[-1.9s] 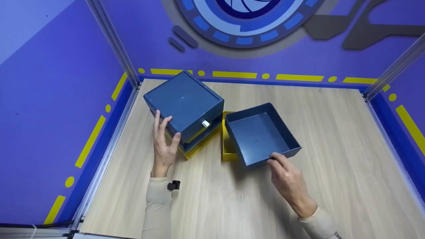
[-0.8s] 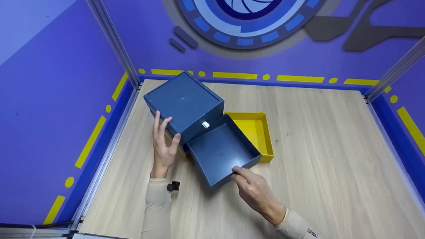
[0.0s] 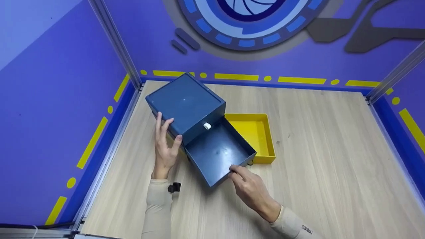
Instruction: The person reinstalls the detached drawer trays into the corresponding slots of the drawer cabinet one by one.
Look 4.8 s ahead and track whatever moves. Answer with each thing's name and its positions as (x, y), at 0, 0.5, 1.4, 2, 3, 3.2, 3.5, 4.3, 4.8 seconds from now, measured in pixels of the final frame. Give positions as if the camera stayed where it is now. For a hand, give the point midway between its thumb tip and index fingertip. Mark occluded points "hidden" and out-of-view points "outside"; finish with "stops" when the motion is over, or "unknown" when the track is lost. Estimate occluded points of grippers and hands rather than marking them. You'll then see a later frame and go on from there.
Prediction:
dark blue drawer tray: (219, 152) (219, 152) (218, 150) (216, 147) (214, 144) (214, 143) (213, 142) (209, 139) (209, 140)
right hand: (234, 176) (235, 180) (230, 178) (227, 173) (225, 167) (225, 165) (223, 164) (216, 158) (213, 157)

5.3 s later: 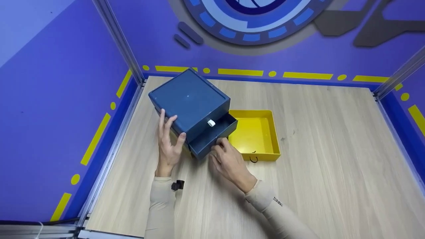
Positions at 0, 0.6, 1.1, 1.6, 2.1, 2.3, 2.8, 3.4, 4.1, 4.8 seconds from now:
right hand: (214, 153) (213, 152) (212, 151) (210, 150) (209, 148) (208, 147) (206, 146) (217, 145) (243, 156) (245, 164)

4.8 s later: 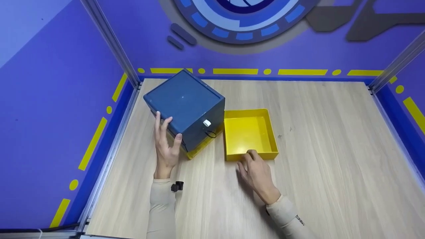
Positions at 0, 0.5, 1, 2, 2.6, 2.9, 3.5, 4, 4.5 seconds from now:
yellow drawer tray: (250, 134) (249, 142) (245, 153) (224, 165) (222, 158) (220, 158) (218, 156) (220, 156) (217, 152)
right hand: (243, 163) (242, 172) (238, 185) (234, 197) (232, 189) (229, 190) (231, 184) (233, 187) (229, 180)

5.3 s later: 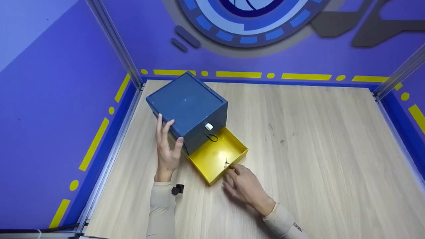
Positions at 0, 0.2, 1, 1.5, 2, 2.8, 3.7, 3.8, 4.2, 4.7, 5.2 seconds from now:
yellow drawer tray: (216, 154) (216, 154) (216, 153) (215, 152) (215, 151) (213, 152) (211, 149) (210, 149) (210, 147) stops
right hand: (227, 179) (227, 178) (225, 177) (225, 175) (224, 172) (222, 170) (216, 163) (215, 163) (213, 160) (211, 158) (209, 156)

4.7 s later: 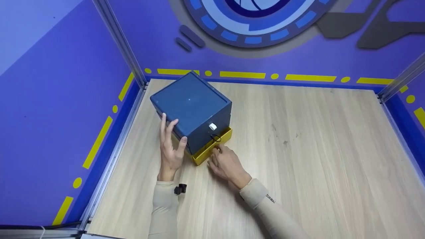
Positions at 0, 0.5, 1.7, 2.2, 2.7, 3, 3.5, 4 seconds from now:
dark blue drawer tray: (210, 136) (210, 136) (210, 136) (210, 136) (210, 136) (211, 137) (220, 138) (231, 141)
yellow drawer tray: (212, 147) (211, 146) (211, 146) (211, 146) (211, 146) (211, 146) (219, 148) (230, 150)
dark blue drawer cabinet: (191, 112) (191, 112) (191, 112) (191, 112) (191, 112) (193, 112) (207, 111) (225, 112)
left hand: (184, 131) (184, 130) (185, 129) (186, 127) (187, 128) (188, 128) (197, 125) (209, 123)
right hand: (214, 158) (212, 156) (223, 145) (232, 107) (219, 106) (221, 108) (234, 113) (250, 120)

